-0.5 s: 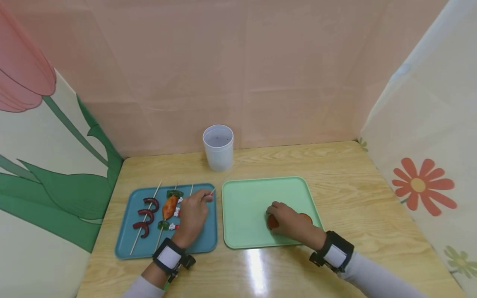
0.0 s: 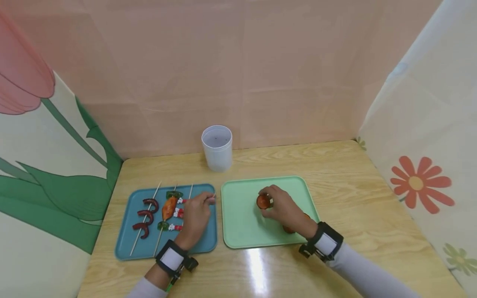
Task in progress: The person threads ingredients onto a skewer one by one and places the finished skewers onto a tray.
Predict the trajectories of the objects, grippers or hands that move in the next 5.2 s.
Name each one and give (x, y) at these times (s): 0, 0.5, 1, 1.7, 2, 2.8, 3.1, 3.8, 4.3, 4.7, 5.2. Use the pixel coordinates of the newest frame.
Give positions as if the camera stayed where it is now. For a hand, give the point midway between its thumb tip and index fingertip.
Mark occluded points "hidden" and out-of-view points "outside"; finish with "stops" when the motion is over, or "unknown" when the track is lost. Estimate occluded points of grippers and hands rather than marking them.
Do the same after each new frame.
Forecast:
wooden skewer: (231, 182) (232, 184) (231, 183) (232, 182) (233, 180) (225, 175) (217, 176) (218, 177) (231, 187) stops
round brown toy mushroom: (264, 201) (258, 166) (254, 164) (251, 165) (238, 175) (221, 180) (211, 184) (214, 183) (226, 193) (224, 194) (221, 193)
round brown toy mushroom: (288, 228) (288, 228) (288, 228) (288, 228) (288, 228) (288, 228) (288, 223) (281, 211) (263, 175) (258, 164) (257, 162)
left hand: (226, 196) (227, 200) (224, 201) (227, 199) (230, 195) (224, 190) (216, 193) (218, 193) (229, 201) (226, 203) (222, 202)
right hand: (273, 203) (269, 168) (265, 165) (260, 164) (247, 174) (271, 199) (293, 220) (289, 212) (273, 177) (267, 165) (265, 162)

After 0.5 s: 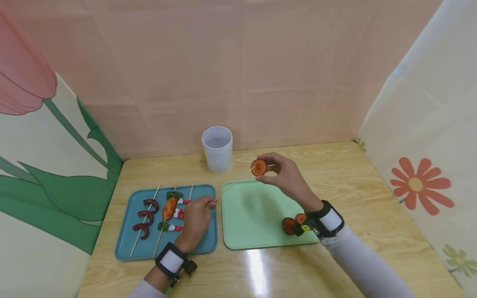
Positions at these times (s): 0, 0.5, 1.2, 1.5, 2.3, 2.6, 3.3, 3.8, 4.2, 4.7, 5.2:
wooden skewer: (233, 185) (231, 184) (232, 183) (233, 181) (226, 176) (217, 177) (218, 177) (231, 188) (232, 186) (229, 185) (228, 183)
round brown toy mushroom: (259, 167) (254, 165) (251, 165) (238, 176) (221, 181) (212, 184) (214, 184) (226, 194) (224, 195) (221, 194) (220, 192)
round brown toy mushroom: (289, 225) (289, 225) (289, 225) (289, 225) (289, 225) (288, 223) (281, 212) (264, 176) (259, 165) stops
left hand: (227, 200) (224, 201) (228, 200) (230, 195) (224, 191) (216, 194) (218, 194) (229, 202) (226, 204) (222, 203) (221, 200)
right hand: (269, 168) (265, 166) (260, 165) (247, 175) (271, 200) (293, 221) (289, 213) (273, 178) (267, 166) (266, 163) (267, 162)

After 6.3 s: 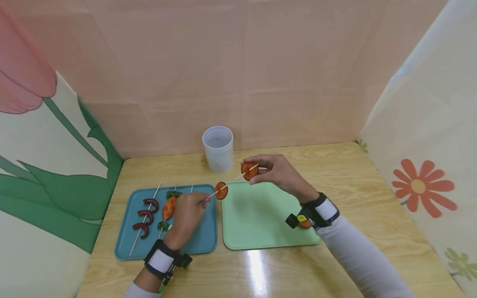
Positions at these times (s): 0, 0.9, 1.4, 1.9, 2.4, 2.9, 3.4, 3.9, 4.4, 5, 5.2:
wooden skewer: (232, 182) (234, 176) (237, 172) (235, 175) (236, 173) (222, 172) (220, 172) (222, 175) (236, 186) stops
round brown toy mushroom: (221, 190) (226, 186) (228, 183) (224, 186) (223, 183) (207, 185) (204, 186) (205, 189) (216, 198) stops
round brown toy mushroom: (250, 171) (249, 164) (251, 161) (237, 174) (237, 173) (219, 175) (216, 176) (218, 179) (230, 190) stops
round brown toy mushroom: (305, 223) hidden hidden hidden hidden (302, 220) (300, 219) (281, 193) (270, 172) (263, 168) (260, 167)
left hand: (222, 198) (226, 196) (230, 192) (227, 190) (226, 186) (210, 190) (208, 191) (209, 194) (215, 202) stops
right hand: (259, 170) (257, 164) (258, 161) (247, 175) (251, 172) (307, 219) (309, 221) (289, 196) (278, 174) (271, 170) (268, 170)

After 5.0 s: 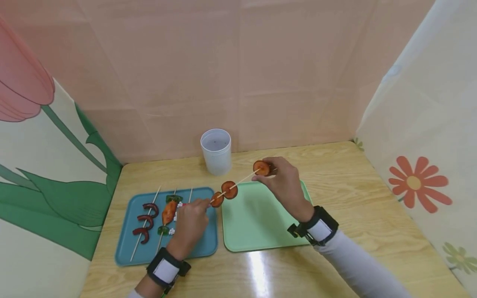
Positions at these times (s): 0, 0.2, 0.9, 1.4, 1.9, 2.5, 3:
wooden skewer: (235, 185) (234, 185) (232, 182) (232, 181) (216, 187) (203, 208) hidden
round brown toy mushroom: (217, 199) (217, 199) (215, 198) (215, 196) (207, 206) (200, 227) hidden
round brown toy mushroom: (230, 190) (230, 189) (227, 187) (228, 184) (214, 192) (202, 213) hidden
round brown toy mushroom: (262, 169) (259, 168) (250, 168) (241, 174) (222, 177) (206, 200) hidden
left hand: (218, 204) (219, 205) (219, 203) (219, 200) (215, 217) (211, 240) unknown
right hand: (270, 170) (267, 171) (261, 168) (252, 176) (234, 178) (223, 203) unknown

